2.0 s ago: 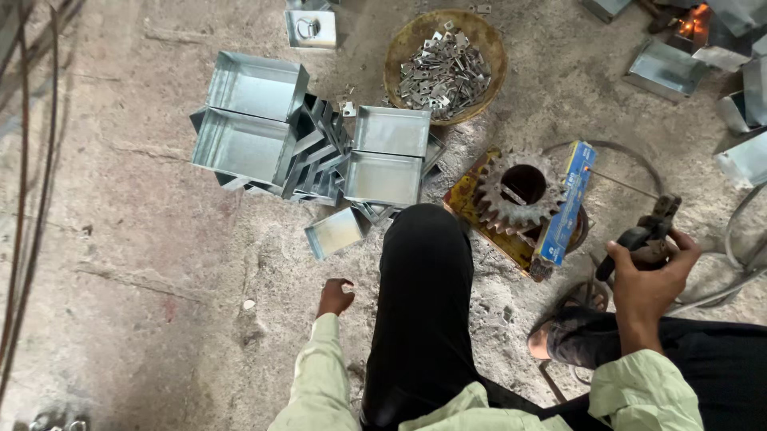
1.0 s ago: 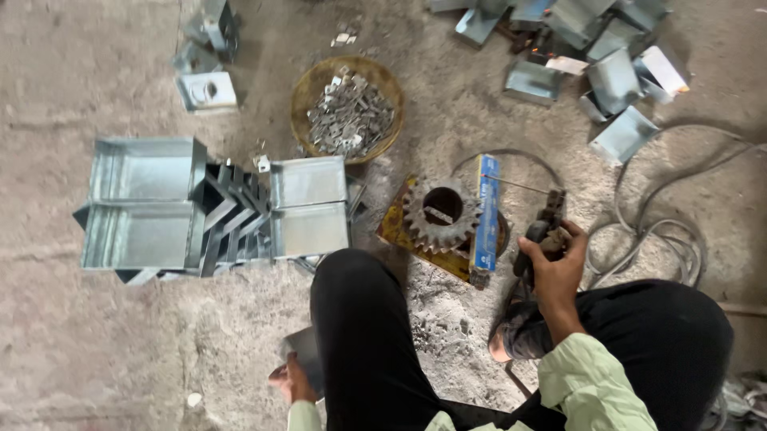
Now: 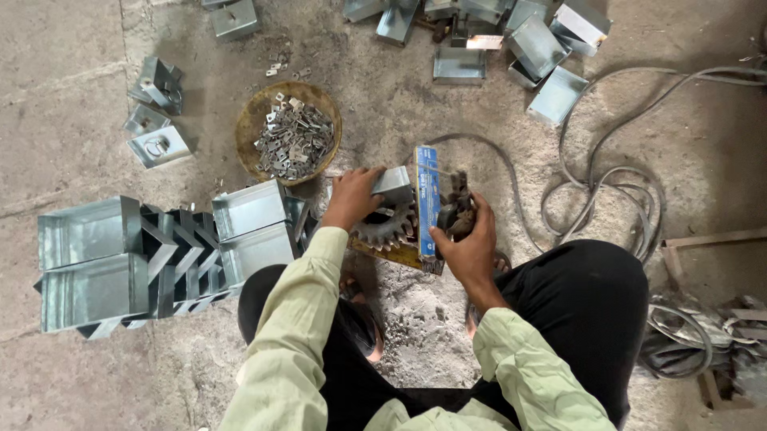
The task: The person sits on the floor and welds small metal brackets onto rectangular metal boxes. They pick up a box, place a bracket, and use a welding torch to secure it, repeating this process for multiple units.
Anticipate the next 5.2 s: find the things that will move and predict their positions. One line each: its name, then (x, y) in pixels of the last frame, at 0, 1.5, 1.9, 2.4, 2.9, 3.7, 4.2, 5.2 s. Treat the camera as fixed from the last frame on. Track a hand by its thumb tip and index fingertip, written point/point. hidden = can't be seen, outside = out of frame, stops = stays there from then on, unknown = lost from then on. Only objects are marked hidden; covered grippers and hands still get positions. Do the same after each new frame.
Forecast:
black welding electrode holder: (457, 211) (444, 205) (443, 205) (454, 202) (433, 209) (441, 201) (441, 202) (463, 191)
left hand: (382, 201)/(383, 167) (345, 166)/(340, 143) (346, 168)/(343, 148) (352, 173)/(349, 150) (353, 170)/(349, 154) (355, 180)/(351, 162) (345, 168)/(345, 153) (376, 172)/(370, 144)
right hand: (433, 225)/(474, 190) (426, 225)/(454, 186) (425, 225)/(453, 186) (434, 220)/(470, 184) (424, 231)/(441, 194) (430, 223)/(451, 185) (427, 224)/(450, 186) (443, 211)/(477, 177)

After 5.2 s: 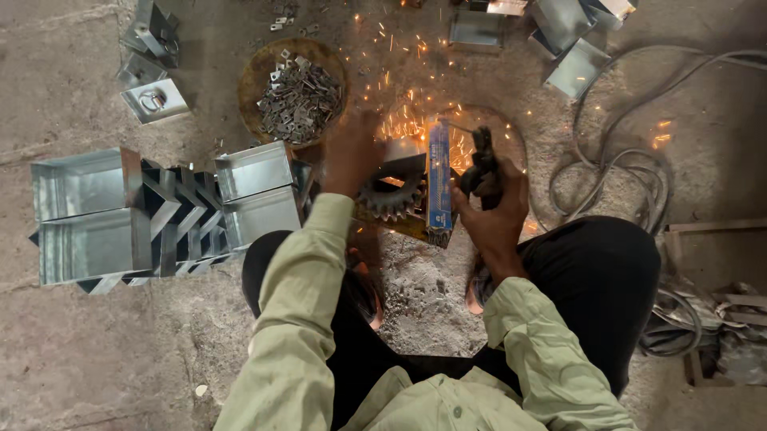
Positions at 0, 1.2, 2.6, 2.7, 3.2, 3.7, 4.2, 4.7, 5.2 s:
black welding electrode holder: (481, 170) (467, 175) (467, 181) (464, 183) (459, 185) (456, 180) (457, 181) (467, 177) (482, 169)
rectangular galvanized metal box: (394, 157) (394, 157) (374, 142) (374, 144) (377, 144) (376, 142) (376, 142) (379, 140) (382, 147)
left hand: (385, 144)/(379, 113) (354, 127)/(344, 97) (369, 144)/(368, 145) (370, 143)/(369, 144) (372, 148)/(374, 150) (372, 145)/(375, 151) (372, 144)/(374, 147) (372, 147)/(374, 149) (401, 177)/(402, 168)
right hand: (457, 190)/(498, 156) (447, 198)/(477, 159) (445, 203)/(484, 166) (444, 204)/(479, 164) (442, 205)/(471, 165) (442, 205)/(472, 165) (441, 205)/(469, 164) (449, 203)/(471, 163) (454, 192)/(496, 153)

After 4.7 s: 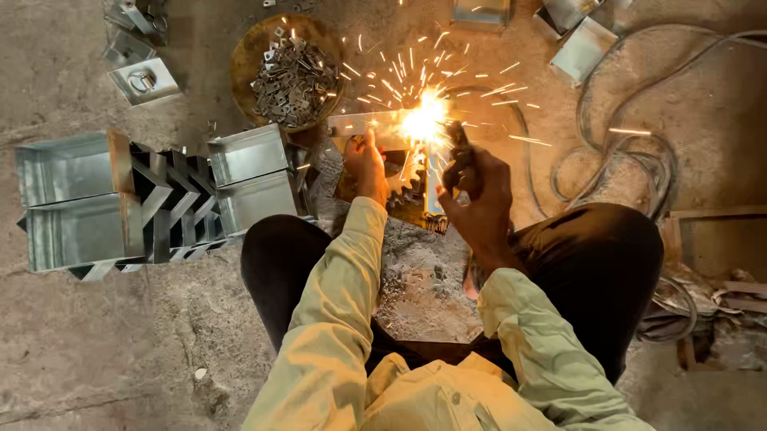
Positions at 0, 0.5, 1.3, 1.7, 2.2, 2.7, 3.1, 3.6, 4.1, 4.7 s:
black welding electrode holder: (460, 164) (475, 156) (459, 166) (449, 165) (447, 163) (451, 167) (467, 163) (474, 163) (460, 171) (445, 165)
rectangular galvanized metal box: (373, 127) (376, 134) (387, 146) (371, 148) (371, 148) (371, 148) (371, 148) (390, 145) (362, 131) (364, 128)
left hand: (366, 134)/(368, 136) (395, 165)/(396, 155) (372, 139)/(376, 117) (324, 107)/(321, 94) (324, 105)/(319, 94) (325, 105)/(325, 96) (311, 106)/(306, 89) (392, 163)/(381, 123) (361, 135)/(352, 131) (364, 130)/(368, 139)
right hand: (441, 191)/(464, 150) (447, 180)/(490, 140) (439, 188)/(473, 146) (433, 187)/(463, 145) (430, 188)/(459, 144) (429, 190)/(458, 148) (441, 183)/(482, 145) (447, 180)/(492, 148) (437, 193)/(477, 158) (428, 189)/(459, 149)

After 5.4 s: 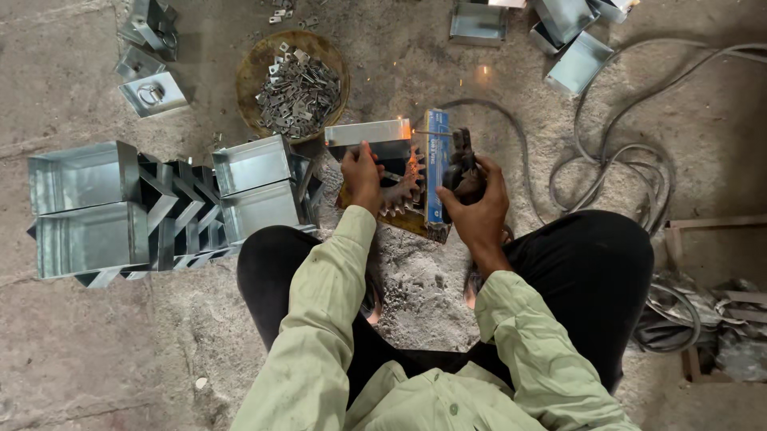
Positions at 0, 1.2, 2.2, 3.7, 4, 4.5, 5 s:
black welding electrode holder: (464, 170) (465, 166) (466, 170) (497, 171) (493, 181) (471, 174) (486, 184)
rectangular galvanized metal box: (369, 138) (370, 134) (369, 138) outside hidden hidden hidden
rectangular galvanized metal box: (260, 210) (260, 210) (260, 210) (260, 210) (260, 210) (265, 217) (325, 138)
left hand: (364, 142)/(369, 151) (359, 139)/(363, 143) (355, 138)/(364, 150) (451, 39)/(465, 25) (294, 125)/(286, 112) (280, 235)/(278, 236) (338, 153)/(308, 121)
right hand: (439, 190)/(477, 159) (443, 185)/(473, 156) (441, 187)/(476, 159) (470, 182)/(512, 162) (469, 190)/(510, 168) (449, 185)/(485, 161) (501, 161)/(483, 164)

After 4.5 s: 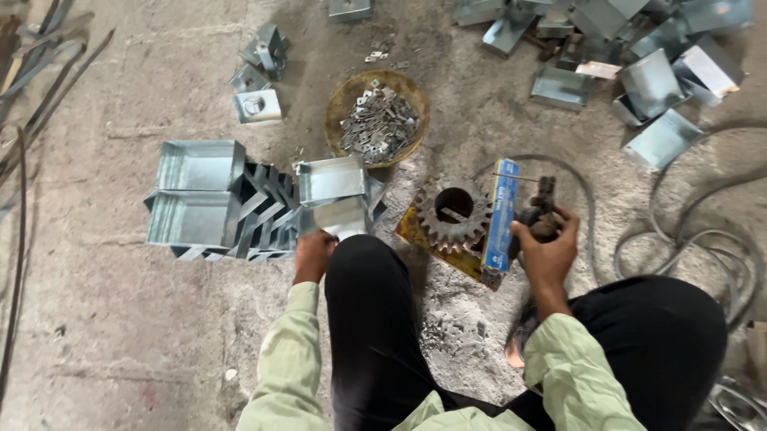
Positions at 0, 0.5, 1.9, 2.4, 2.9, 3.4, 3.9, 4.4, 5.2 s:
black welding electrode holder: (539, 218) (553, 229) (540, 200) (540, 202) (535, 200) stops
rectangular galvanized metal box: (334, 219) (429, 157) (472, 176) stops
left hand: (337, 240)/(335, 240) (420, 174)/(402, 141) (519, 196)/(525, 160) (593, 395)/(625, 345) (548, 234)/(568, 213) (439, 156)/(441, 137) (439, 157)/(446, 127) (440, 152)/(442, 123) (436, 152)/(439, 121)
right hand: (516, 223)/(555, 208) (572, 210)/(553, 211) (513, 217)/(553, 187) (511, 217)/(557, 184) (506, 220)/(547, 186) stops

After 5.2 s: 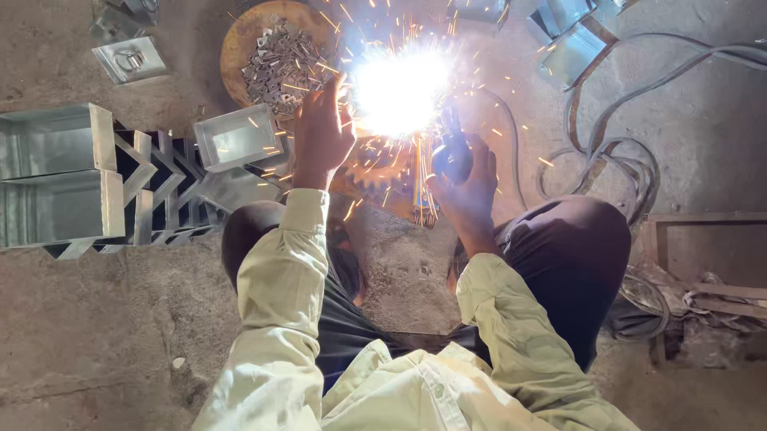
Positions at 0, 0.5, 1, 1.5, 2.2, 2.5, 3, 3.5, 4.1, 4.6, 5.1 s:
black welding electrode holder: (453, 150) (472, 149) (466, 150) (436, 165) (433, 169) (433, 168) (439, 163) (434, 168) (432, 168) (467, 140) (480, 134)
rectangular galvanized metal box: (379, 136) (379, 136) (350, 73) (352, 122) (346, 114) (347, 116) (353, 122) (355, 123) (346, 118) (352, 122) (353, 152)
left hand: (344, 109)/(339, 72) (365, 112)/(345, 76) (361, 99)/(349, 87) (348, 121)/(353, 123) (354, 126)/(353, 129) (354, 130)/(354, 132) (351, 125)/(356, 131) (353, 125)/(355, 130) (355, 130)/(355, 133) (350, 128)/(353, 133) (387, 174)/(376, 169)
right hand: (435, 176)/(465, 135) (443, 170)/(490, 134) (438, 175)/(483, 135) (422, 189)/(450, 146) (420, 192)/(443, 147) (418, 194)/(443, 146) (422, 188)/(451, 144) (419, 193)/(444, 148) (420, 194)/(443, 151) (438, 165)/(489, 127) (457, 156)/(502, 121)

